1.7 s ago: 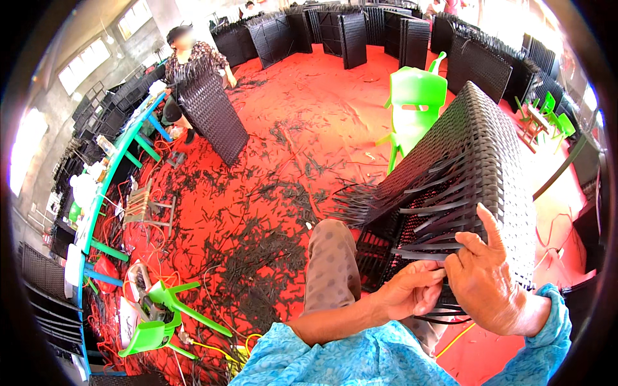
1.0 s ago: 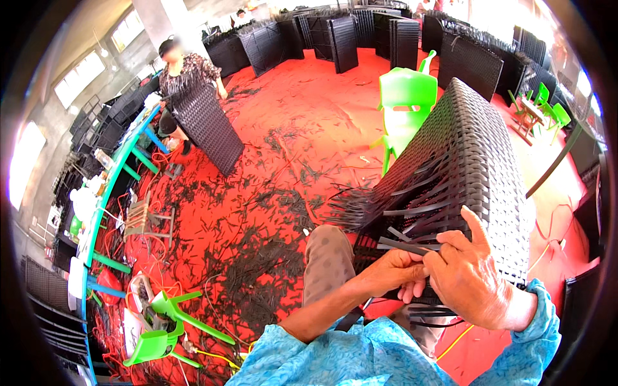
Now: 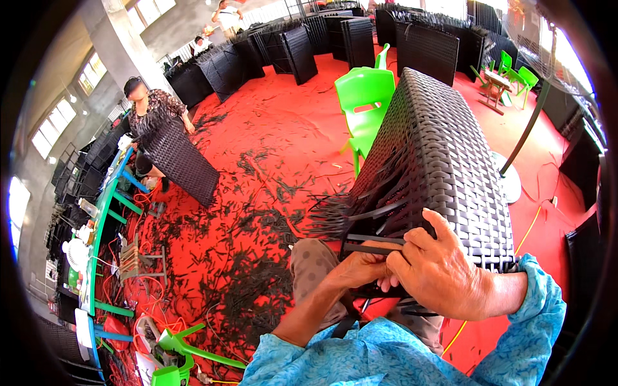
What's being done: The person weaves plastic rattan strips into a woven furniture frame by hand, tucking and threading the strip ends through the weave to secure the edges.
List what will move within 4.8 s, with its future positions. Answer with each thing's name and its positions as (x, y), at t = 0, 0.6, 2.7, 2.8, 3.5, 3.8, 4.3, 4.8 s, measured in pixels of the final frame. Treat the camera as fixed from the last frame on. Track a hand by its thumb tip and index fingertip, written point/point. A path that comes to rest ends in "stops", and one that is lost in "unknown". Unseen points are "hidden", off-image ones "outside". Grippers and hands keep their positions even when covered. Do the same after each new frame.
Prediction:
dark woven rattan furniture frame: (430, 169) (430, 196) (362, 208) (363, 206) (334, 203) (360, 207) (363, 201) (363, 198)
left hand: (398, 263)/(402, 266) (396, 268)/(401, 254) (260, 265)/(278, 250) (259, 264)/(278, 250) (266, 255)/(277, 243) (267, 252)/(273, 242) (282, 265)/(268, 244) (332, 263)/(325, 229)
right hand: (399, 275)/(404, 264) (406, 295)/(396, 240) (406, 306)/(435, 241) (405, 312)/(434, 242) (424, 284)/(407, 226) (423, 281)/(403, 236) (419, 269)/(417, 235) (427, 264)/(415, 241)

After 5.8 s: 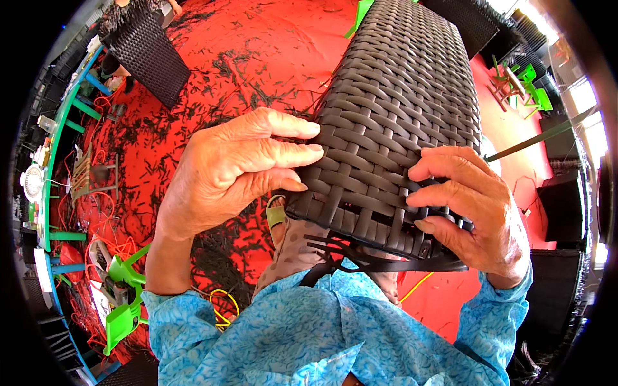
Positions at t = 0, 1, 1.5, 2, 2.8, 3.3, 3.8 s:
dark woven rattan furniture frame: (396, 121) (402, 109) (403, 110) (415, 116) (430, 110) (433, 108) (442, 119)
left hand: (292, 175)/(317, 154) (301, 185)/(319, 145) (370, 118)/(359, 59) (360, 67)/(373, 64) (396, 142)/(392, 101) (396, 145)/(389, 107) (395, 123)/(388, 115)
right hand: (424, 232)/(422, 199) (397, 210)/(381, 156) (387, 178)/(395, 81) (396, 181)/(413, 90) (388, 216)/(410, 117) (397, 211)/(413, 121) (412, 191)/(413, 129)

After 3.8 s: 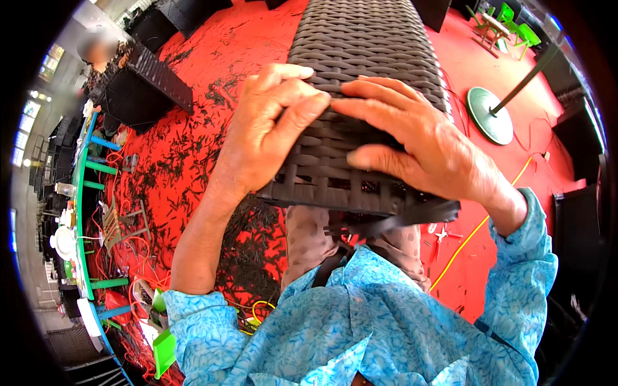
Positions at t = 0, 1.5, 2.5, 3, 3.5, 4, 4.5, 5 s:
dark woven rattan furniture frame: (365, 77) (359, 82) (363, 82) (370, 87) (377, 83) (371, 78) (380, 79) (373, 84)
left hand: (317, 101)/(320, 96) (312, 51)/(283, 29) (328, 28)/(324, 23) (331, 21)/(333, 26) (355, 23)/(337, 32) (310, 73)/(300, 46) (302, 81)/(309, 47) (298, 93)/(299, 57)
right hand: (355, 155)/(338, 98) (370, 221)/(426, 160) (379, 208)/(406, 160) stops

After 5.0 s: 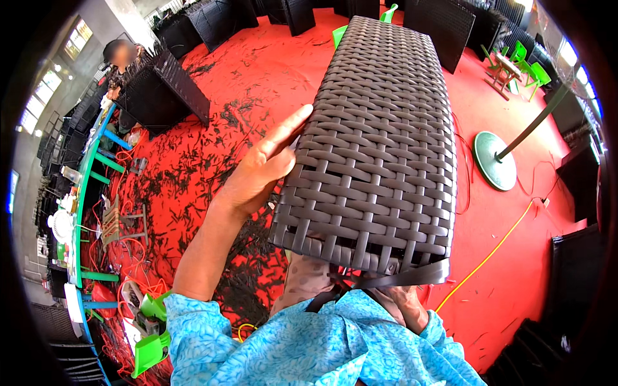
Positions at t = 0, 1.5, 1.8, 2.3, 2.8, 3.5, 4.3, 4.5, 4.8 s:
dark woven rattan furniture frame: (377, 145) (360, 153) (359, 144) (361, 154) (359, 155) (360, 129) (352, 126) (355, 127) (358, 127)
left hand: (303, 151)/(311, 108) (275, 200)/(291, 135) (274, 184)/(288, 132) (277, 174)/(282, 129) (280, 178)/(275, 129) (252, 177)/(258, 139) (256, 266)/(261, 275) (258, 261)/(262, 269) (258, 259)/(261, 267)

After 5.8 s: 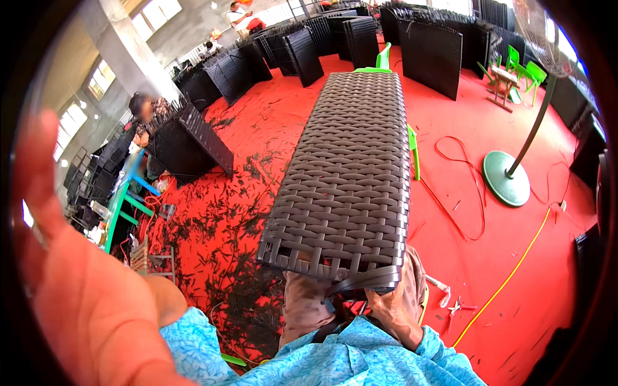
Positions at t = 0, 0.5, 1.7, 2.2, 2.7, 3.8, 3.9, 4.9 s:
dark woven rattan furniture frame: (346, 174) (351, 180) (353, 174) (345, 183) (343, 183) (343, 193) (343, 193) (344, 200)
long dark plastic rattan strip: hidden hidden hidden hidden (367, 276) (337, 273) (337, 273) (343, 276)
left hand: (171, 360)/(57, 243) (169, 357)/(61, 274) (185, 344)/(125, 289) (233, 266)/(214, 220) (345, 290)/(350, 268) (296, 261)/(339, 256) (297, 261)/(338, 256) (314, 268)/(340, 260)
right hand: (361, 277)/(390, 242) (368, 286)/(391, 255) (370, 285)/(384, 259) (367, 279)/(389, 242) (357, 286)/(391, 244) (353, 293)/(384, 246) (353, 293)/(384, 246) (365, 330)/(396, 267)

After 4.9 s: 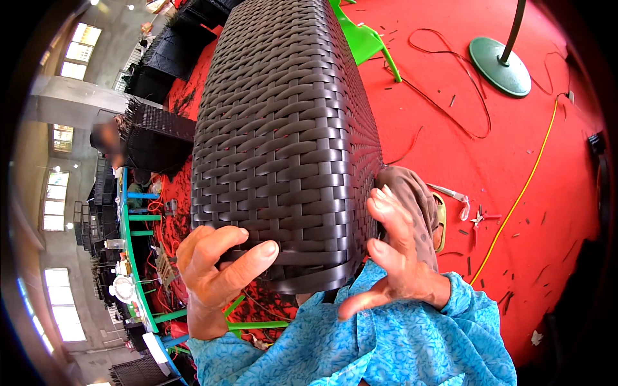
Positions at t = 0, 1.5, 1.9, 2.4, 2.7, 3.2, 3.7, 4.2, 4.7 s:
dark woven rattan furniture frame: (280, 150) (265, 148) (244, 167) (244, 167) (244, 167) (262, 142) (261, 139) (255, 147) (246, 154)
long dark plastic rattan strip: (295, 259) (246, 246) (196, 248) (533, 272) (494, 200) (391, 194) (373, 266) (469, 217) (468, 232)
left hand: (261, 253)/(274, 247) (138, 243)/(132, 234) (59, 220)/(52, 205) unknown
right hand: (343, 317)/(356, 239) (332, 279)/(342, 224) (385, 122)/(320, 81) unknown

